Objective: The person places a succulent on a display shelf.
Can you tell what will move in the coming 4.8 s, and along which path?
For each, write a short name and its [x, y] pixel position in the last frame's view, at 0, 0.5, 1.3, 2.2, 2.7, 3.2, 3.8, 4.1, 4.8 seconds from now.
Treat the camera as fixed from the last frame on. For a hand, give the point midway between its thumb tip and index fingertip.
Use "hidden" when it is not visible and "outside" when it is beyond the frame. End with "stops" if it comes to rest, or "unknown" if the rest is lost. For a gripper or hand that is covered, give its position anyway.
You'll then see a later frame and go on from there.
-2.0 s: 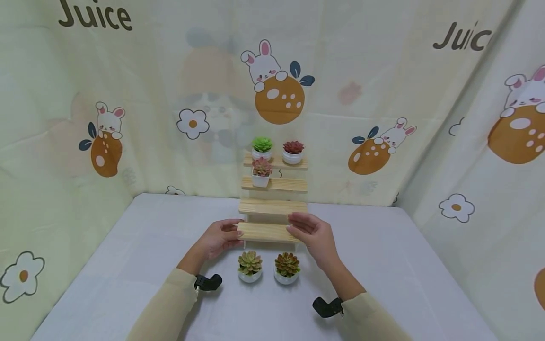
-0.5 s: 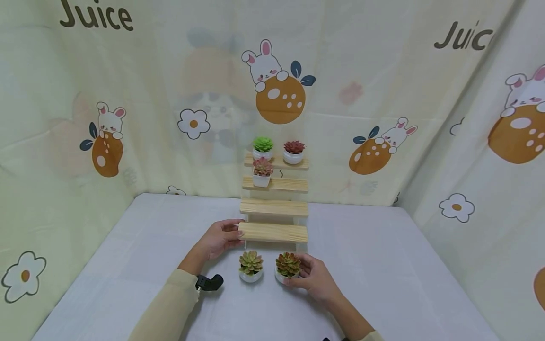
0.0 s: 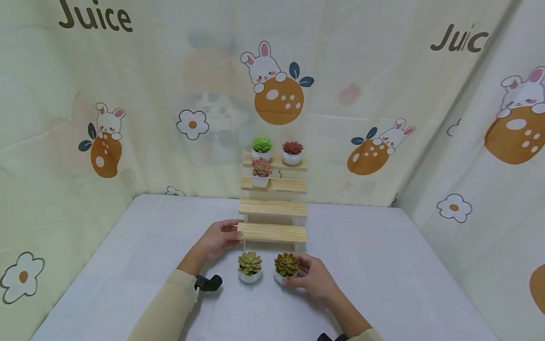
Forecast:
dark green and orange succulent in white pot: [287, 268] [286, 268] [287, 267] [289, 239] [288, 226] [291, 214] [292, 194] [292, 187] [293, 176]
right hand: [292, 265] [292, 265] [293, 264] [295, 237] [294, 225] [297, 212] [299, 194] [298, 186] [300, 177]

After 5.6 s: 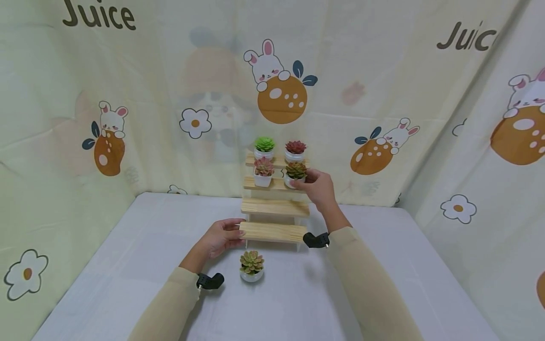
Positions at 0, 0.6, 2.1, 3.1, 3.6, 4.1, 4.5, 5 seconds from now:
pale yellow-green succulent in white pot: [252, 266] [252, 266] [252, 266] [252, 266] [252, 266] [255, 264] [258, 262] [260, 254]
right hand: [302, 175] [306, 180] [273, 258] [260, 263] [260, 263] [263, 262] [266, 260] [268, 251]

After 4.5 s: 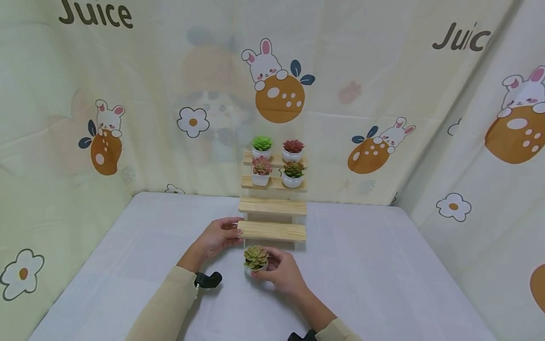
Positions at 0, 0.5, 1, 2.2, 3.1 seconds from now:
pale yellow-green succulent in white pot: [255, 260] [258, 252] [260, 235] [262, 202] [260, 198]
right hand: [264, 258] [266, 250] [269, 234] [270, 201] [269, 197]

